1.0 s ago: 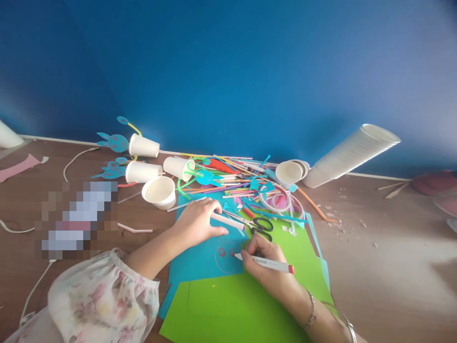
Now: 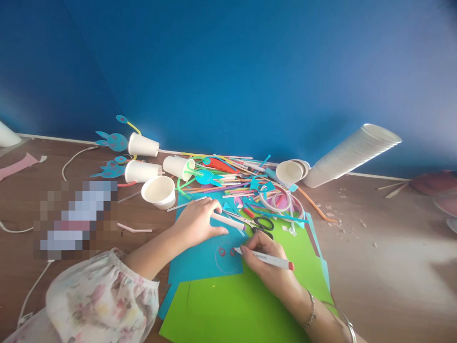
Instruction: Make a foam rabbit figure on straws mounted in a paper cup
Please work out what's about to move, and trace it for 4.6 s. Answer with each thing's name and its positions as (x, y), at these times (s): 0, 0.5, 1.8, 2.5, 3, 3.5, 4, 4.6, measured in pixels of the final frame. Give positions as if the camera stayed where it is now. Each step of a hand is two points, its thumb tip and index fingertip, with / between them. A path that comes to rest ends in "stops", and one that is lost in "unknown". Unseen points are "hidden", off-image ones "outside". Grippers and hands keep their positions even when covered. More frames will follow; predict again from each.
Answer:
white marker with red ends: (264, 258) (267, 257) (261, 269) stops
right hand: (240, 247)/(251, 255) (243, 246)/(254, 254) (238, 261)/(249, 266) (238, 261)/(248, 266) (240, 259)/(252, 265) (241, 261)/(251, 267) (242, 259)/(253, 265) (238, 261)/(249, 266)

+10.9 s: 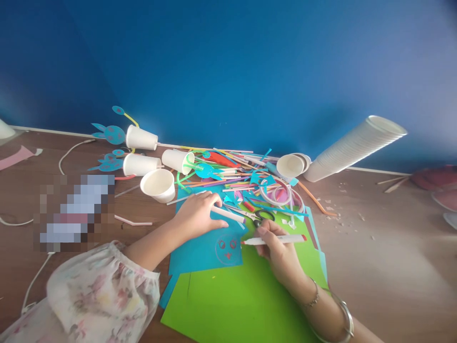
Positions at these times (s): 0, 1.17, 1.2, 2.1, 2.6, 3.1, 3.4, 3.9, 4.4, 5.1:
white marker with red ends: (274, 240) (262, 236) (265, 237) (281, 221) (255, 204) (254, 201) (267, 207) (258, 214) (262, 213) (205, 172)
white marker with purple ends: (228, 214) (224, 199) (226, 198) (210, 174) (225, 190) (225, 187) (208, 174) (215, 177) (227, 187) (232, 173)
red marker cap: hidden hidden hidden hidden hidden (238, 194) (223, 194) (226, 197) (232, 203) hidden
left hand: (226, 224)/(220, 209) (218, 201)/(213, 208) (219, 201)/(214, 208) (213, 180)/(208, 187) (225, 194)/(224, 201) (236, 196)/(233, 195) (226, 183)/(225, 190) (229, 185)/(226, 195) (234, 195)/(227, 213) (221, 180)/(223, 187)
right hand: (256, 227)/(263, 242) (246, 217)/(252, 229) (248, 216)/(253, 228) (278, 209)/(264, 209) (255, 210)/(245, 202) (244, 204)/(239, 192) (255, 199)/(244, 193) (259, 201)/(241, 203) (258, 197)/(243, 208) (226, 219)/(222, 210)

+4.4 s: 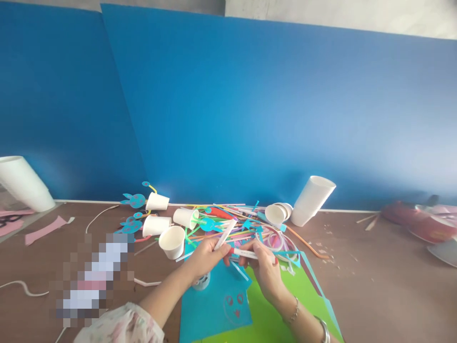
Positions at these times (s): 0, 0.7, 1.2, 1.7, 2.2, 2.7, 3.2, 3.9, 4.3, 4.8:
white marker with red ends: (253, 255) (209, 225) (214, 228) (213, 238) (212, 232) (220, 249) stops
white marker with purple ends: (225, 235) (228, 224) (226, 228) (220, 240) (217, 229) (217, 254) stops
blue foam sheet with drawn face: (216, 295) (216, 295) (217, 296) (227, 299) (231, 293) stops
short orange straw: hidden hidden hidden hidden hidden hidden hidden hidden (225, 220) (219, 231)
left hand: (232, 243)/(228, 262) (221, 231)/(223, 237) (221, 233)/(218, 249) (223, 245)/(217, 255) (216, 238)/(215, 243) (247, 260)/(247, 260) (232, 245)/(237, 249) (214, 229)/(217, 227) (221, 211)/(219, 211) (217, 210)/(219, 215)
right hand: (251, 243)/(241, 256) (228, 268)/(224, 260) (209, 330)/(214, 262) (234, 296)/(227, 261) (245, 244)/(246, 239) (254, 229)/(254, 230) (249, 220)/(243, 224) (225, 235)/(222, 239) (230, 230)/(227, 236) (242, 232)/(240, 240)

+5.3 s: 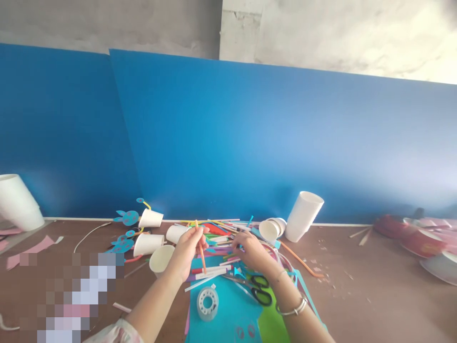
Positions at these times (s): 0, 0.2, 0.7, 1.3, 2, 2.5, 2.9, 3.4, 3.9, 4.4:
short orange straw: (201, 248) (194, 247) (195, 251) (211, 265) (217, 286) (203, 264) (204, 263) (202, 259) (204, 262) (205, 263)
short purple straw: hidden (222, 231) (219, 238) (220, 265) (221, 284) (207, 260) (208, 260) (205, 256) (207, 259) (208, 260)
left hand: (205, 226)/(208, 232) (208, 228)/(207, 227) (205, 226)/(203, 233) (215, 236)/(228, 244) (232, 251)/(235, 261) (209, 236)/(213, 239) (210, 236)/(214, 239) (207, 234)/(211, 235) (211, 236)/(213, 239) (211, 238)/(215, 240)
right hand: (236, 250)/(232, 252) (230, 246)/(231, 250) (229, 252)/(226, 240) (232, 229)/(231, 243) (222, 241)/(227, 258) (252, 255)/(243, 256) (251, 254)/(244, 255) (249, 249)/(242, 249) (254, 248)/(240, 240) (242, 229)/(241, 224)

